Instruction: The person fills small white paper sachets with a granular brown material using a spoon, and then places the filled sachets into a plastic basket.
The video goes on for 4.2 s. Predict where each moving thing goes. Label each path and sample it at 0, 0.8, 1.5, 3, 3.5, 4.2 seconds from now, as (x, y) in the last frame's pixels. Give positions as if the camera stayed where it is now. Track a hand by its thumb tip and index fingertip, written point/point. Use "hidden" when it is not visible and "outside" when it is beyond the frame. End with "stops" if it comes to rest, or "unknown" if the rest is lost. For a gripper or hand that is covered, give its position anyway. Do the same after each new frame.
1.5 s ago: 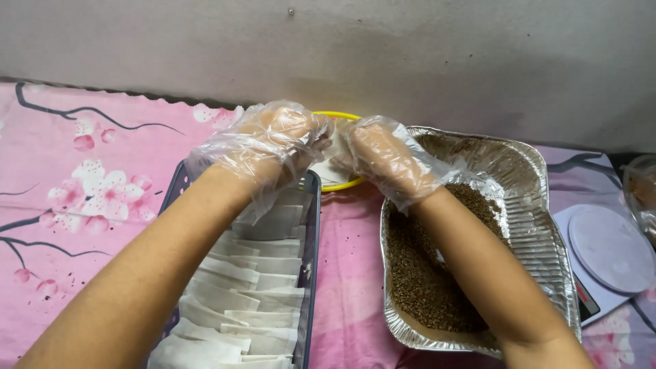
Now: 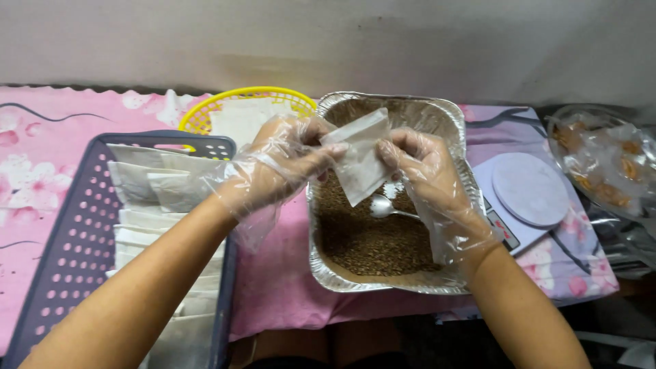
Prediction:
white paper sachet: (359, 156) (395, 200) (378, 200) (382, 193) (381, 195) (384, 207)
left hand: (341, 148)/(339, 148) (381, 187)/(371, 189) (381, 194)/(377, 192) (386, 197)/(392, 202) (387, 202)/(393, 206) (386, 213)/(386, 213)
right hand: (376, 146)/(372, 149) (423, 195)/(421, 188) (391, 201)/(383, 192) (405, 216)/(390, 201) (404, 210)/(391, 204) (402, 214)/(385, 209)

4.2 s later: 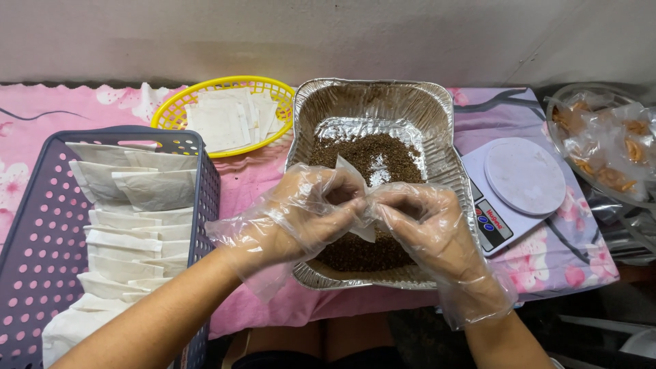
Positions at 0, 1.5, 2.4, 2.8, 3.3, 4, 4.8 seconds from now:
white paper sachet: (358, 199) (354, 230) (361, 221) (366, 223) (351, 222) (357, 221) (355, 204)
left hand: (360, 205)/(362, 205) (360, 206)/(360, 207) (364, 201)/(360, 208) (369, 202)/(355, 212) (354, 199)/(353, 207) (349, 187)/(350, 199) (346, 180)/(349, 188)
right hand: (376, 205)/(359, 200) (369, 218)/(356, 219) (380, 213)/(373, 201) (380, 214)/(376, 200) (361, 239)/(357, 222) (352, 254)/(364, 240) (359, 198)/(358, 202)

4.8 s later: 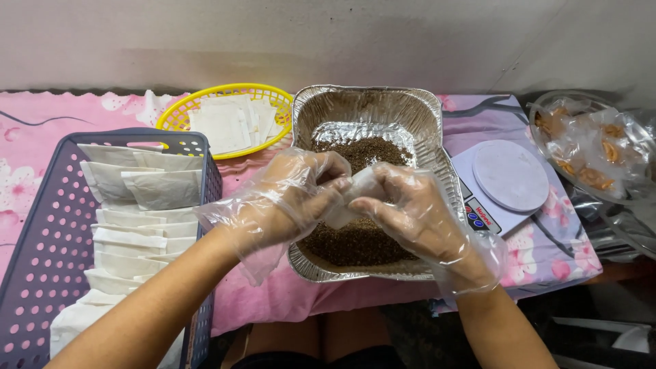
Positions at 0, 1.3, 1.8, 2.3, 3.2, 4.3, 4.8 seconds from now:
white paper sachet: (352, 198) (352, 195) (354, 192) (365, 185) (318, 184) (322, 177) (333, 183)
metal spoon: hidden hidden hidden hidden (385, 204) (398, 179) (400, 180)
left hand: (343, 176)/(346, 184) (344, 166)/(354, 171) (349, 185)/(348, 139) (346, 202)/(368, 148) (315, 217)/(317, 156) (314, 206)/(320, 159) (325, 214)/(338, 157)
right hand: (355, 191)/(354, 196) (381, 197)/(358, 196) (360, 195)/(342, 203) (371, 198)/(349, 201) (400, 212)/(394, 198) (413, 174)/(406, 171) (420, 174)/(414, 171)

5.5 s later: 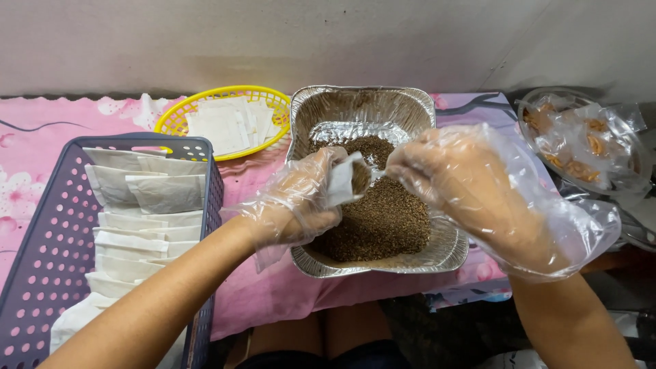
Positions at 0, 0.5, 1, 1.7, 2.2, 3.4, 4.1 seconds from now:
white paper sachet: (343, 181) (343, 182) (344, 173) (326, 160) (327, 163) (355, 172) (352, 169)
metal spoon: (381, 174) (384, 173) (383, 158) (393, 186) (379, 207) stops
left hand: (334, 204)/(349, 158) (332, 217)/(347, 159) (336, 212)/(344, 152) (334, 193)/(346, 147) (323, 191)/(344, 152) (327, 152)/(329, 162) (325, 144)/(333, 145)
right hand: (399, 177)/(398, 173) (395, 170)/(400, 169) (443, 144)/(413, 151) (405, 176)/(403, 179) (364, 191)/(352, 148) (383, 150)/(375, 157) (367, 162)/(380, 142)

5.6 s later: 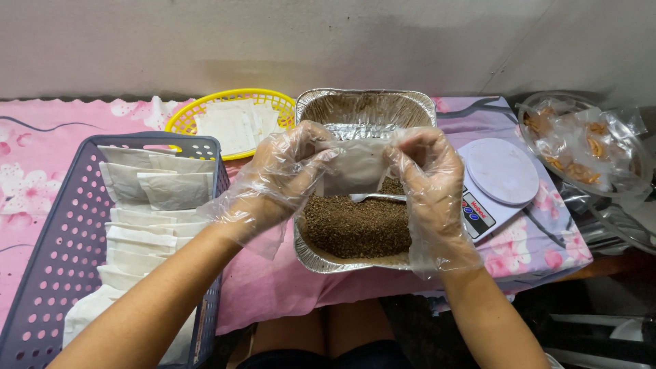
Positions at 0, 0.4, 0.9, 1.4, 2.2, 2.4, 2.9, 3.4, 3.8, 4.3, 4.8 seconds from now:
white paper sachet: (355, 167) (352, 163) (354, 163) (359, 158) (355, 164) (355, 166) (356, 176) (355, 176) (342, 182) (268, 194) (153, 198)
left hand: (331, 147)/(335, 146) (326, 143)/(324, 122) (329, 154)/(330, 129) (338, 162)/(340, 130) (333, 171)/(360, 168) (354, 176)/(345, 151) (352, 176)/(339, 163) (334, 176)/(325, 172) (314, 175)/(315, 176) (241, 173)/(243, 180) (115, 180)/(118, 180)
right hand: (392, 149)/(397, 142) (400, 159)/(400, 151) (399, 164)/(385, 145) (402, 160)/(392, 135) (382, 171)/(385, 152) (382, 169)/(384, 152) (376, 159)/(386, 148) (400, 160)/(390, 156) (374, 171)/(376, 163) (301, 181)/(308, 178) (168, 189)/(178, 183)

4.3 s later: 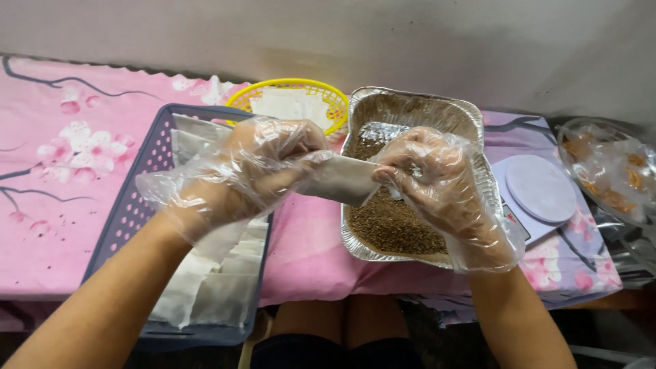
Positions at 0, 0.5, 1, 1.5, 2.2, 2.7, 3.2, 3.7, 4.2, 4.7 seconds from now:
white paper sachet: (338, 179) (224, 170) (190, 167) (200, 171) (218, 169) stops
white paper sachet: hidden hidden hidden hidden hidden (294, 104) (280, 108) (280, 101) (330, 93) (414, 173)
left hand: (322, 156)/(319, 164) (200, 149)/(200, 150) (181, 147)/(166, 151) (191, 159)/(168, 172) (251, 136)/(240, 131) (290, 96)/(279, 99) (273, 97)/(269, 96) (268, 99)/(269, 93) (328, 97)/(323, 87) (379, 174)/(383, 177)
right hand: (375, 171)/(379, 169) (252, 163)/(259, 158) (228, 167)/(233, 162) (225, 164)/(236, 159) (299, 97)/(287, 94) (297, 125)/(307, 119) (297, 130)/(302, 107) (293, 111)/(295, 103) (348, 95)/(349, 98) (437, 158)/(428, 160)

